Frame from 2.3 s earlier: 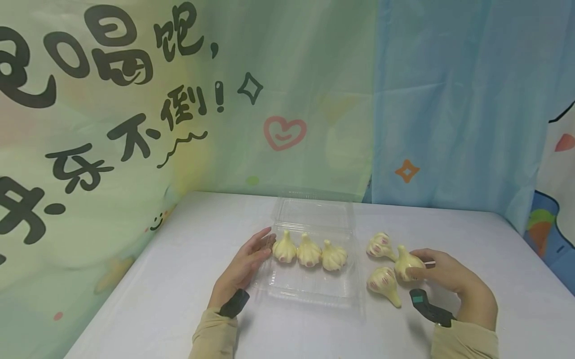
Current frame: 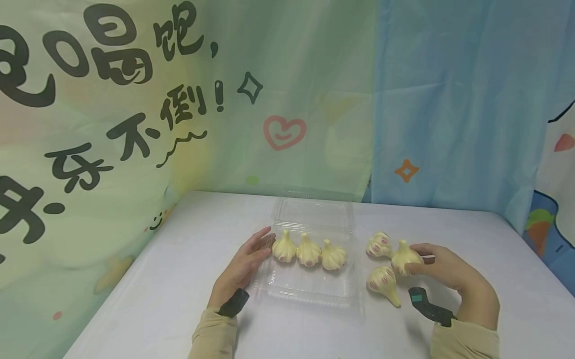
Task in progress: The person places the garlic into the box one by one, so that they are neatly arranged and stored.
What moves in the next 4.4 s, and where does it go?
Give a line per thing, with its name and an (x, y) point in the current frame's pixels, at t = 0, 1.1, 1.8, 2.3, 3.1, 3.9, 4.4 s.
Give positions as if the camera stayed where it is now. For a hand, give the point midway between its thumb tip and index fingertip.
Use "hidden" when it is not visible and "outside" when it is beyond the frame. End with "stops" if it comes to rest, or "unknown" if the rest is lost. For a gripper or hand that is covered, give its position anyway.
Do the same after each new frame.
pale yellow garlic bulb: (406, 260) (399, 251) (390, 247) (384, 244) (370, 241) (356, 241) (342, 243)
right hand: (409, 253) (407, 247) (397, 242) (391, 239) (376, 239) (362, 238) (348, 240)

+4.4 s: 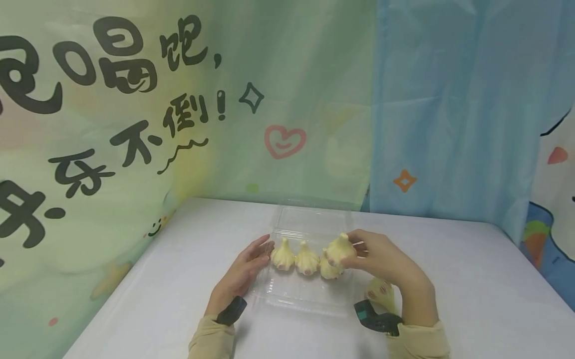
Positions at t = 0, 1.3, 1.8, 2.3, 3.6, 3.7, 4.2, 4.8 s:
pale yellow garlic bulb: (341, 251) (287, 270) (284, 275) (283, 280) stops
right hand: (346, 247) (295, 266) (293, 269) (291, 273) (289, 277) stops

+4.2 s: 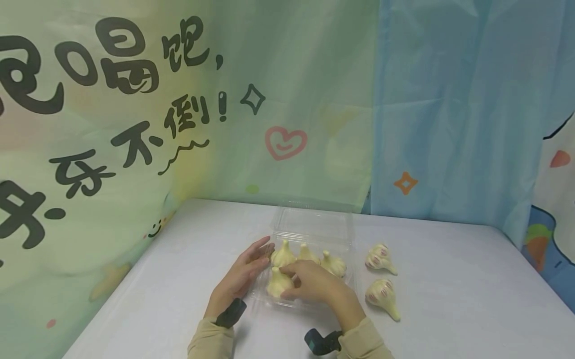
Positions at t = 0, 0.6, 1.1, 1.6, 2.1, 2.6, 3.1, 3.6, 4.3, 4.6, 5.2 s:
right hand: (289, 279) (290, 279) (289, 279) (290, 277) (304, 262) (331, 251) (364, 257) (380, 274) stops

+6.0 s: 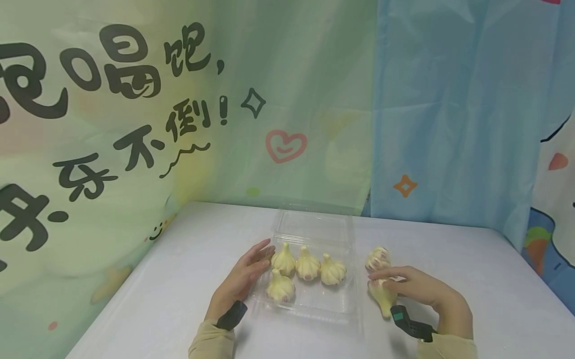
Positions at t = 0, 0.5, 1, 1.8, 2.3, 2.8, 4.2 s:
right hand: (380, 278) (382, 283) (384, 279) (387, 279) (391, 280) (391, 282) (392, 285)

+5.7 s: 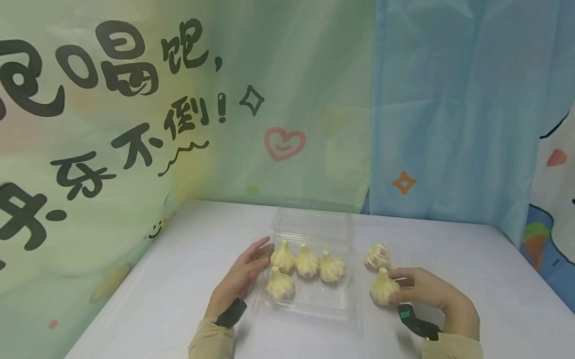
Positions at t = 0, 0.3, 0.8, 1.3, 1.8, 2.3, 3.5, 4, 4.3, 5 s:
pale yellow garlic bulb: (385, 289) (384, 289) (382, 286) (382, 281) (381, 277) (382, 273) (375, 266) (369, 265) (365, 265) (355, 266)
right hand: (392, 283) (392, 282) (389, 280) (387, 276) (387, 272) (387, 269) (380, 262) (373, 261) (369, 261) (359, 262)

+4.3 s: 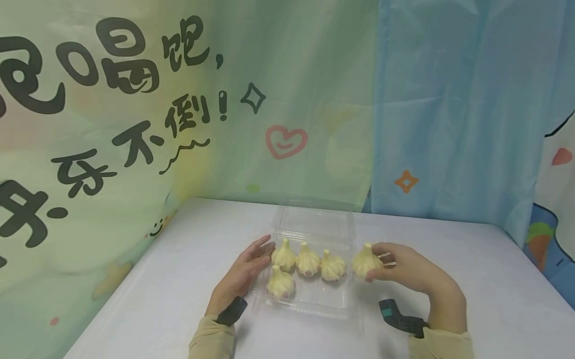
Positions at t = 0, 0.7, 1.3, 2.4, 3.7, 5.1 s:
pale yellow garlic bulb: (367, 264) (356, 265) (346, 270) (334, 276) (320, 286) (312, 290)
right hand: (371, 260) (360, 261) (351, 265) (339, 272) (327, 282) (327, 289)

